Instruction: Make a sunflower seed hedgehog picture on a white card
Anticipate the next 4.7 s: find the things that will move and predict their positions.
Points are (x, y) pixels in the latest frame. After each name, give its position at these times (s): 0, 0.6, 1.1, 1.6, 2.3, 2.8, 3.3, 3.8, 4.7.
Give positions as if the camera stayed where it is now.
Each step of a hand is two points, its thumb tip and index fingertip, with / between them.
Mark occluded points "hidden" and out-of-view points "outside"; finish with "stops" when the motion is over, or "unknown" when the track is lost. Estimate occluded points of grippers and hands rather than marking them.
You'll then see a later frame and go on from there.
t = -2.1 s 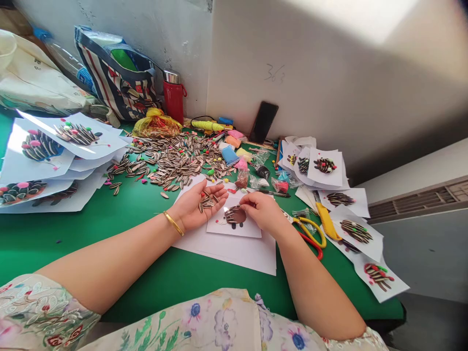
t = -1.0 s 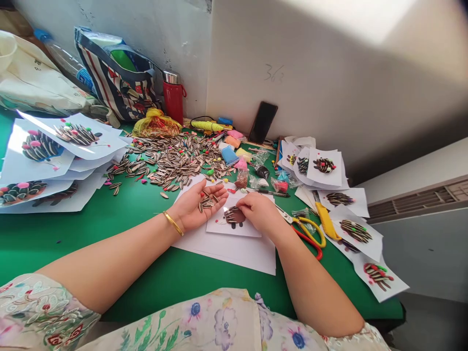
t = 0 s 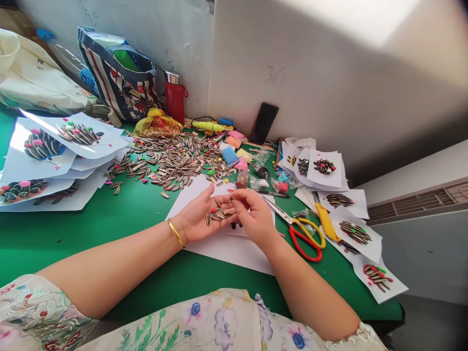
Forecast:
handful of sunflower seeds: (216, 214) (208, 203) (208, 204) (208, 204) (208, 204) (209, 204) (209, 205) (214, 211) hidden
striped sunflower seed: (229, 198) (240, 209) (236, 213) (235, 214) (234, 213) (233, 213) hidden hidden hidden
striped sunflower seed: hidden hidden hidden hidden hidden hidden hidden (220, 207) (243, 203)
left hand: (216, 185)/(237, 194) (205, 178)/(222, 186) (206, 178)/(223, 187) (206, 179)/(224, 187) (206, 179)/(223, 188) (207, 179)/(224, 188) (205, 178)/(226, 185) (216, 187)/(232, 193) (226, 194)/(226, 197)
right hand: (236, 202)/(227, 197) (247, 209)/(244, 209) (243, 213)/(239, 217) (241, 212)/(239, 216) (239, 212)/(237, 216) (237, 212)/(236, 217) (235, 209)/(230, 209) (227, 209)/(222, 211) (249, 204)/(245, 206)

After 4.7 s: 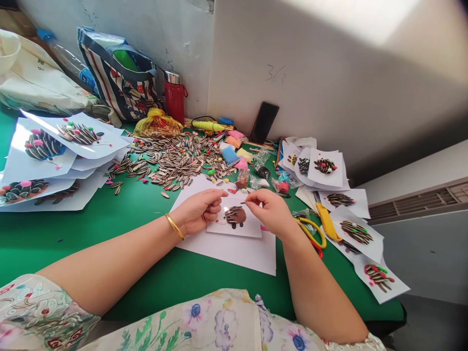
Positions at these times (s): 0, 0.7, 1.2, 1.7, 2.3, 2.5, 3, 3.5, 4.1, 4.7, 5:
handful of sunflower seeds: hidden hidden (209, 203) (214, 209) (217, 215) (218, 215) hidden hidden hidden hidden hidden
striped sunflower seed: hidden hidden hidden hidden hidden hidden (233, 201) (246, 196) (244, 207) stops
left hand: (226, 194)/(226, 196) (222, 192)/(224, 194) (213, 185)/(222, 190) (207, 179)/(231, 187) (214, 182)/(238, 193) (218, 183)/(238, 195) (235, 205)/(227, 209) (228, 197)/(234, 197) (220, 193)/(226, 192) stops
right hand: (249, 204)/(245, 206) (245, 209)/(242, 213) (244, 209)/(241, 213) (232, 209)/(225, 204) (227, 213)/(219, 210) (232, 208)/(224, 207) (237, 204)/(235, 198) (251, 194)/(249, 193) (252, 208)/(247, 209) (250, 210)/(245, 212) (248, 210)/(244, 212)

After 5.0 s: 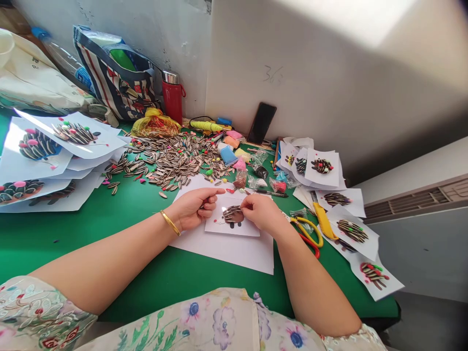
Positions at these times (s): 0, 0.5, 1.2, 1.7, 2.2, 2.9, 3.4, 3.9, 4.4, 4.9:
handful of sunflower seeds: hidden (207, 203) (214, 203) hidden hidden hidden (212, 204) (215, 208) (216, 209) (208, 200)
striped sunflower seed: hidden hidden hidden (232, 205) (237, 214) (234, 215) hidden hidden hidden hidden
striped sunflower seed: hidden hidden hidden hidden hidden hidden hidden hidden (224, 204) (240, 211)
left hand: (218, 192)/(224, 192) (206, 181)/(220, 183) (210, 183)/(230, 191) (233, 203)/(224, 209) (225, 196)/(224, 198) (223, 194)/(224, 197) (206, 179)/(224, 187) (210, 179)/(234, 189) (208, 179)/(233, 189) (199, 178)/(218, 182)
right hand: (246, 210)/(242, 212) (248, 199)/(244, 203) (219, 211)/(213, 212) (236, 205)/(234, 207) (244, 213)/(241, 219) (239, 213)/(239, 221) (236, 205)/(233, 208) (234, 207)/(226, 208) (236, 206)/(228, 205) (248, 211)/(244, 215)

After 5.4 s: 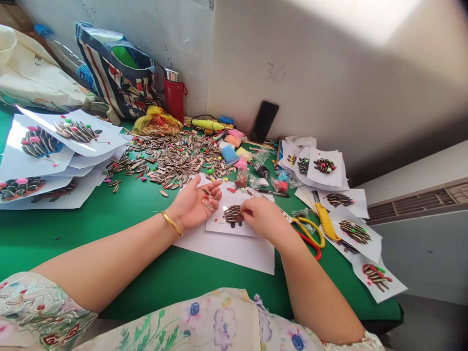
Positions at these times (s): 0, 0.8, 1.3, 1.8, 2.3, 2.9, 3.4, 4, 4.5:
handful of sunflower seeds: (209, 199) (219, 212) hidden hidden hidden hidden hidden hidden hidden
striped sunflower seed: hidden hidden (232, 206) (243, 203) (243, 209) (242, 209) hidden hidden hidden
left hand: (200, 177)/(219, 180) (214, 179)/(237, 194) (232, 200)/(233, 207) (230, 198)/(228, 202) (222, 193)/(222, 193) (221, 192)/(223, 193) (179, 157)/(184, 155) (199, 163)/(193, 161) unknown
right hand: (246, 212)/(244, 217) (238, 205)/(227, 198) (238, 205)/(235, 210) (249, 204)/(248, 207) (251, 211)/(249, 214) (249, 211)/(247, 214) (250, 197)/(251, 203) stops

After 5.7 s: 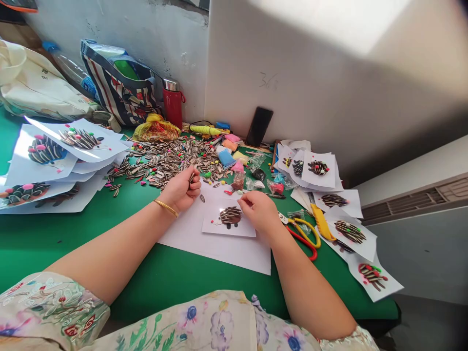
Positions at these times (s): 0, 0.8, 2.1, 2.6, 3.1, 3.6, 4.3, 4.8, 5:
handful of sunflower seeds: (193, 176) hidden hidden (210, 196) (208, 197) (215, 201) (221, 211) (218, 212) (218, 214)
striped sunflower seed: hidden (228, 203) (233, 218) (231, 218) hidden hidden hidden hidden hidden
left hand: (198, 169)/(197, 174) (231, 199)/(223, 208) (219, 186)/(218, 194) (219, 184)/(218, 194) (212, 180)/(219, 189) (211, 183)/(227, 186) (220, 188)/(233, 202) stops
right hand: (241, 200)/(242, 207) (231, 204)/(227, 200) (238, 218)/(237, 223) (236, 220)/(235, 223) (240, 209)/(239, 215) (239, 202)/(232, 202) (234, 204)/(227, 201) (223, 215)/(217, 213) (223, 213)/(218, 214)

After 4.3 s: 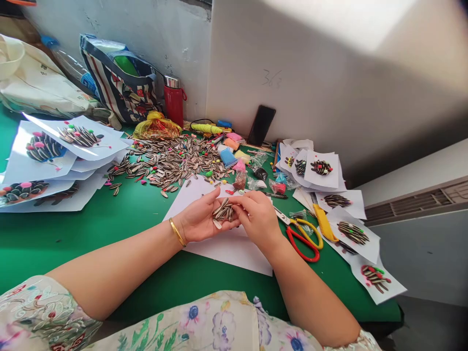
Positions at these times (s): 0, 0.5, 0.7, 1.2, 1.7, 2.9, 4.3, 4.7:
handful of sunflower seeds: (223, 211) (219, 212) (220, 214) (207, 193) (209, 196) (220, 207) (212, 195) (212, 197)
striped sunflower seed: hidden hidden (222, 211) (240, 212) (238, 217) hidden hidden hidden
striped sunflower seed: hidden hidden hidden hidden hidden (217, 215) (243, 216) (242, 216)
left hand: (222, 188)/(235, 202) (222, 189)/(231, 203) (223, 190)/(234, 202) (200, 177)/(217, 178) (203, 178)/(219, 180) (219, 190)/(238, 194) (203, 178)/(220, 181) (205, 178)/(221, 183)
right hand: (236, 204)/(229, 200) (224, 215)/(219, 213) (225, 214)/(220, 214) (250, 212)/(244, 215) (245, 217)/(241, 221) (223, 215)/(216, 216) (252, 216)/(247, 219) (250, 217)/(246, 219)

